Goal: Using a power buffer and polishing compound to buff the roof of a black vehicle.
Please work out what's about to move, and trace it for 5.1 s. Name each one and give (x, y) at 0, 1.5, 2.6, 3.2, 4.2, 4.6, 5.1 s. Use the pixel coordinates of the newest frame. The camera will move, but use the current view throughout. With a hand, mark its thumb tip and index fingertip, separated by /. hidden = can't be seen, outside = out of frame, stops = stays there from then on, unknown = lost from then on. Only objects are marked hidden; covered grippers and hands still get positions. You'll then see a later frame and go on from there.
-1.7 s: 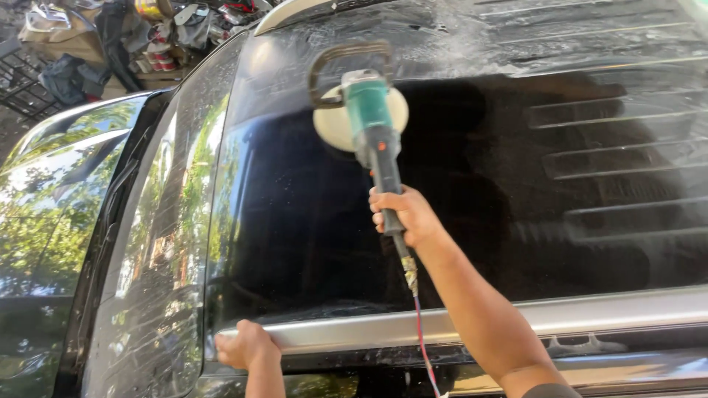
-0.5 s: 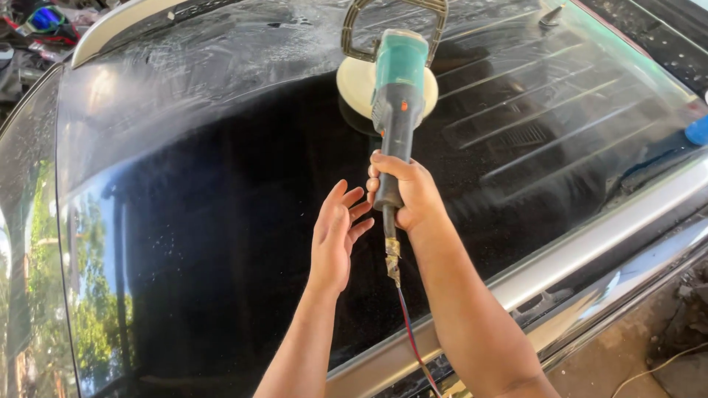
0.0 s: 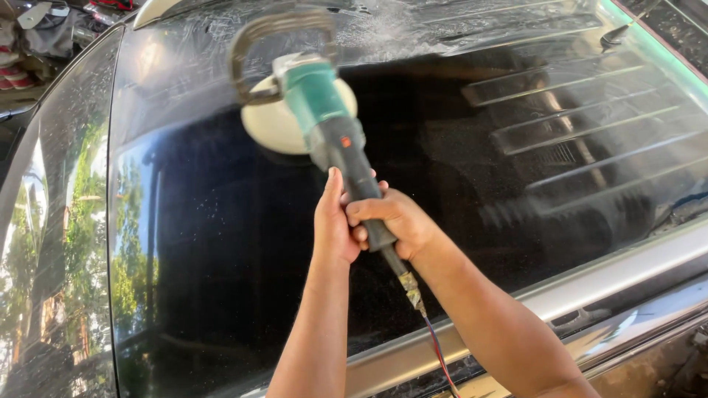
teal power buffer with cream pad: (324, 113) (517, 99) (537, 82) (489, 97) (551, 112) (572, 105) (494, 152)
left hand: (330, 170)/(365, 172) (426, 202)/(444, 184) (378, 203)/(395, 197) (393, 220)/(382, 190) (409, 243)/(404, 225) (402, 234)/(398, 218) (392, 223)/(392, 214)
right hand: (354, 204)/(351, 203) (449, 176)/(450, 174) (475, 149)/(471, 143) (444, 175)/(438, 168) (496, 198)/(495, 188) (506, 176)/(505, 170) (417, 229)/(420, 217)

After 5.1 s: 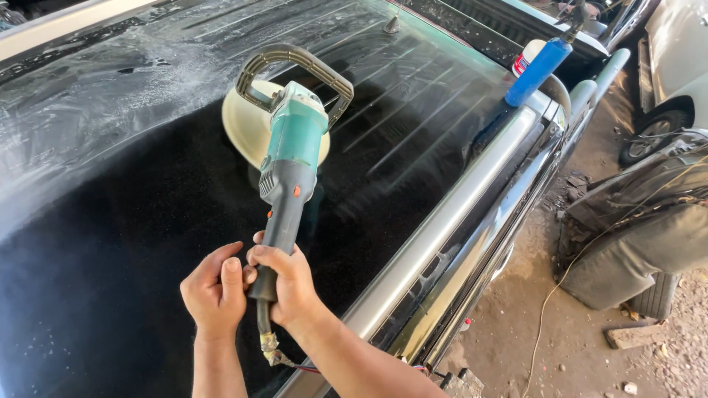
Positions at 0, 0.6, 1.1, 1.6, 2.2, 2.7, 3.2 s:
teal power buffer with cream pad: (293, 157) (349, 120) (346, 117) (287, 191) (351, 178) (400, 145) (345, 209)
left hand: (235, 254)/(237, 246) (237, 260)/(241, 248) (245, 262)/(245, 252) (236, 260)/(239, 249) (244, 269)/(248, 257) (244, 271)/(248, 259) (248, 263)/(248, 253)
right hand: (259, 249)/(262, 236) (317, 184)/(317, 179) (317, 184)/(319, 180) (271, 303)/(273, 286) (322, 273)/(324, 256) (366, 214)/(366, 207) (316, 316)/(317, 295)

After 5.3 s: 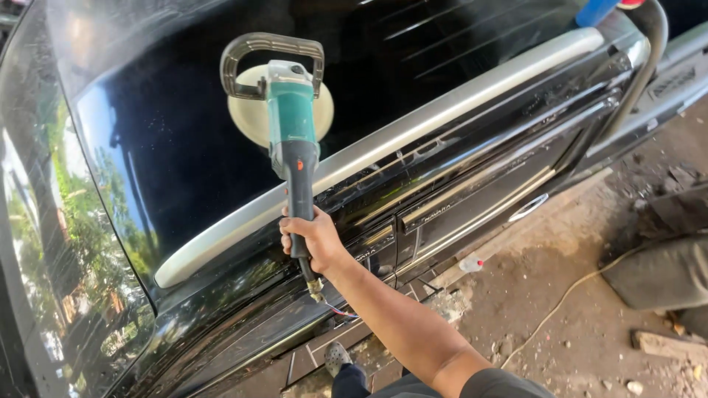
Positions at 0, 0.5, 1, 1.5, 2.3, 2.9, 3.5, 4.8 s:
teal power buffer with cream pad: (292, 133) (341, 101) (365, 67) (455, 3) (419, 24) (235, 133) (270, 152) (180, 221)
right hand: (283, 225)/(285, 213) (351, 179)/(348, 174) (447, 88)/(431, 107) outside/(522, 30) (501, 21)/(485, 56) (295, 195)/(291, 195) (314, 246)/(312, 233) (220, 315)/(223, 299)

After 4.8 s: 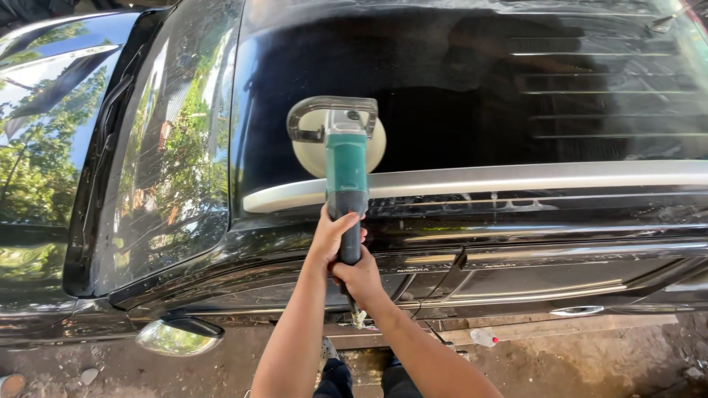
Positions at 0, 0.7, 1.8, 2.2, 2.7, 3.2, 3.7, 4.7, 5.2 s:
teal power buffer with cream pad: (346, 171) (283, 179) (357, 159) (261, 167) (225, 180) (293, 152) (379, 139) (252, 139) (247, 139)
left hand: (357, 215)/(350, 202) (300, 221)/(292, 209) (364, 202)/(353, 186) (276, 205)/(270, 195) (238, 200)/(244, 200) (302, 173)/(307, 175) (391, 169)/(375, 167) (292, 195)/(263, 183) (286, 190)/(259, 179)
right hand: (334, 266)/(341, 253) (280, 275)/(288, 263) (337, 251)/(342, 239) (262, 260)/(268, 248) (238, 271)/(246, 257) (288, 243)/(295, 231) (355, 229)/(362, 220) (268, 225)/(275, 218) (264, 224)/(269, 218)

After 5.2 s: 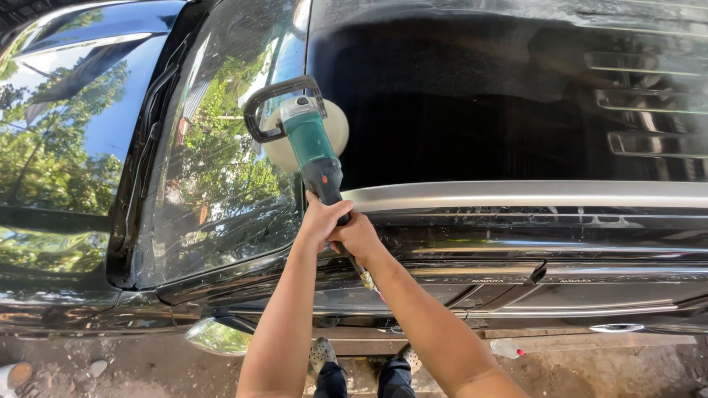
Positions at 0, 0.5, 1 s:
teal power buffer with cream pad: (311, 148) (388, 128) (489, 129)
left hand: (350, 202)/(316, 188) (416, 191)/(368, 169) (503, 200)/(455, 165)
right hand: (325, 236)/(329, 229) (382, 217)/(389, 210) (462, 217)/(467, 208)

